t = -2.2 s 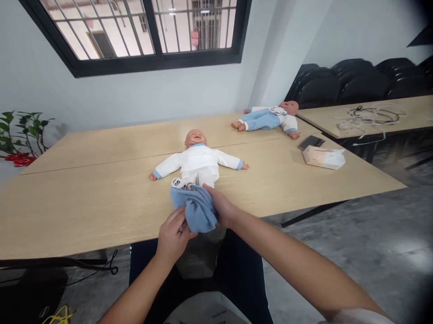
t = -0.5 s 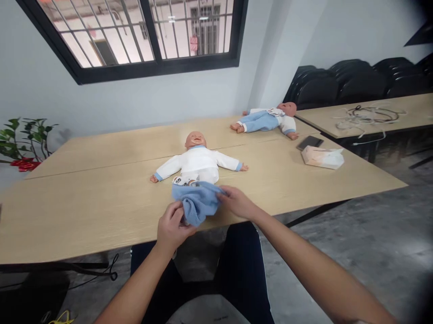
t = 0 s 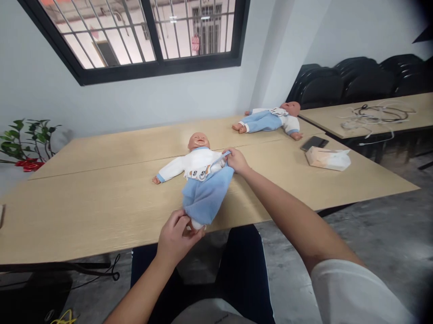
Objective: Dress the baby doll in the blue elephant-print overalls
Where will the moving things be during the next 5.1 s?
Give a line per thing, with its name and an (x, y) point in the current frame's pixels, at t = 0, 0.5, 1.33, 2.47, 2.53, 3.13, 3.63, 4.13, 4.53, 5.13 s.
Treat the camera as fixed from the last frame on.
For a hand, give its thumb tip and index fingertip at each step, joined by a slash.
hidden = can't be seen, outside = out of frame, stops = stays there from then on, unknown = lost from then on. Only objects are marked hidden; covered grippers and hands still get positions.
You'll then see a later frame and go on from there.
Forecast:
blue elephant-print overalls: (205, 192) (203, 193) (206, 189) (208, 187) (209, 185) (206, 182) (205, 177) (206, 179) (210, 180) (212, 183)
left hand: (199, 224)/(192, 223) (198, 218)/(191, 212) (222, 224)/(219, 215) (190, 178)/(189, 176) (192, 175)/(191, 175) (188, 158)/(187, 157) (192, 182)/(192, 181) (190, 179)/(194, 175) (193, 172)/(193, 171) (187, 170)/(188, 168)
right hand: (227, 156)/(221, 155) (230, 185)/(229, 182) (233, 200)/(228, 203) (228, 167)/(224, 163) (222, 164)/(221, 155) (223, 153)/(221, 154) (185, 203)/(191, 196) (208, 194)/(211, 175) (218, 204)/(217, 180) (213, 215)/(213, 189)

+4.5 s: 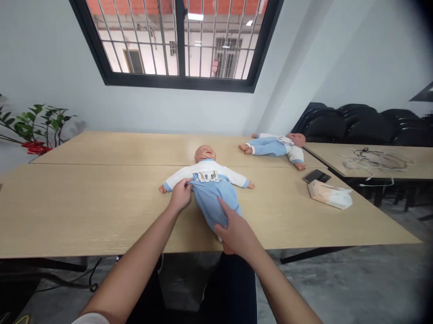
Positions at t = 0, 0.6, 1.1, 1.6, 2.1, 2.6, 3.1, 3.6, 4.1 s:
blue elephant-print overalls: (212, 196) (213, 199) (210, 199) (207, 215) (206, 214) (208, 210) stops
baby doll in white top: (208, 176) (208, 178) (201, 176) (185, 174) stops
left hand: (196, 185)/(196, 183) (190, 181)/(191, 179) (190, 189)/(187, 191) (184, 183)/(181, 183) (184, 188)/(184, 188) (184, 187)/(184, 187) (188, 187)/(185, 189) (192, 197)/(191, 192) (188, 194)/(191, 193)
right hand: (218, 223)/(219, 197) (211, 233)/(214, 206) (205, 230)/(214, 209) (191, 189)/(190, 190) (192, 184)/(193, 184) (195, 182)/(193, 177) (210, 185)/(208, 187) (185, 187)/(195, 193) (183, 183)/(188, 185)

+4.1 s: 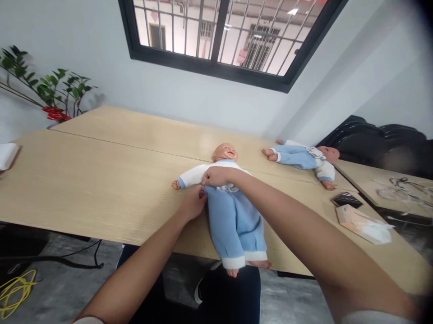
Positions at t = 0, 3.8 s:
blue elephant-print overalls: (231, 216) (241, 216)
baby doll in white top: (227, 186) (243, 196)
left hand: (207, 195)/(210, 193) (217, 187)/(229, 199)
right hand: (206, 182)/(210, 186) (216, 243)/(234, 215)

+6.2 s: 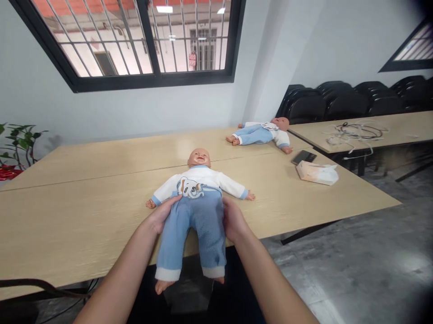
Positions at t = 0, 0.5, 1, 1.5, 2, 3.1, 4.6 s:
blue elephant-print overalls: (194, 217) (194, 211) (196, 211) (198, 207) (196, 205) (195, 200) (196, 198)
baby doll in white top: (198, 190) (196, 186) (198, 185) (198, 182) (197, 181) stops
right hand: (219, 194)/(209, 197) (217, 191)/(213, 189) (222, 189)/(219, 191) (223, 187)/(221, 189) unknown

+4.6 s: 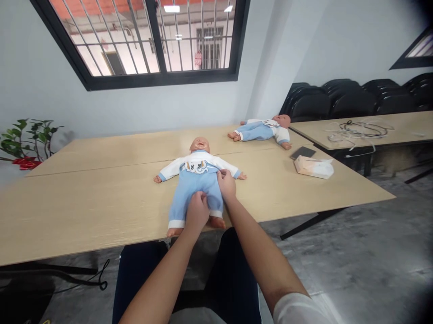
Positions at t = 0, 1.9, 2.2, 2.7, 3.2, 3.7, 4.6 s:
left hand: (205, 197)/(207, 196) (208, 232)/(213, 228) (210, 234)/(215, 230) (208, 235)/(211, 231) (209, 235)/(213, 229) (170, 174)/(174, 175) (178, 170)/(178, 171)

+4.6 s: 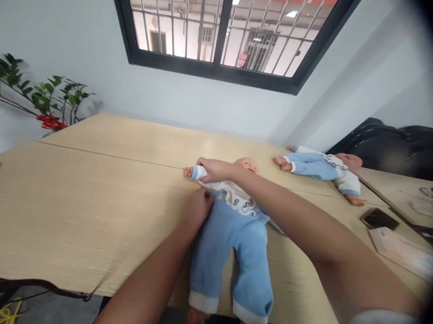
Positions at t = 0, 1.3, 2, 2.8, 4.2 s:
left hand: (211, 196)/(210, 196) (209, 193)/(208, 189) (210, 186)/(208, 186) (213, 192)/(213, 193) (207, 189)/(204, 191)
right hand: (203, 182)/(196, 171) (224, 187)/(214, 184) (221, 189)/(214, 190) (214, 178)/(217, 184) (211, 185)/(217, 190)

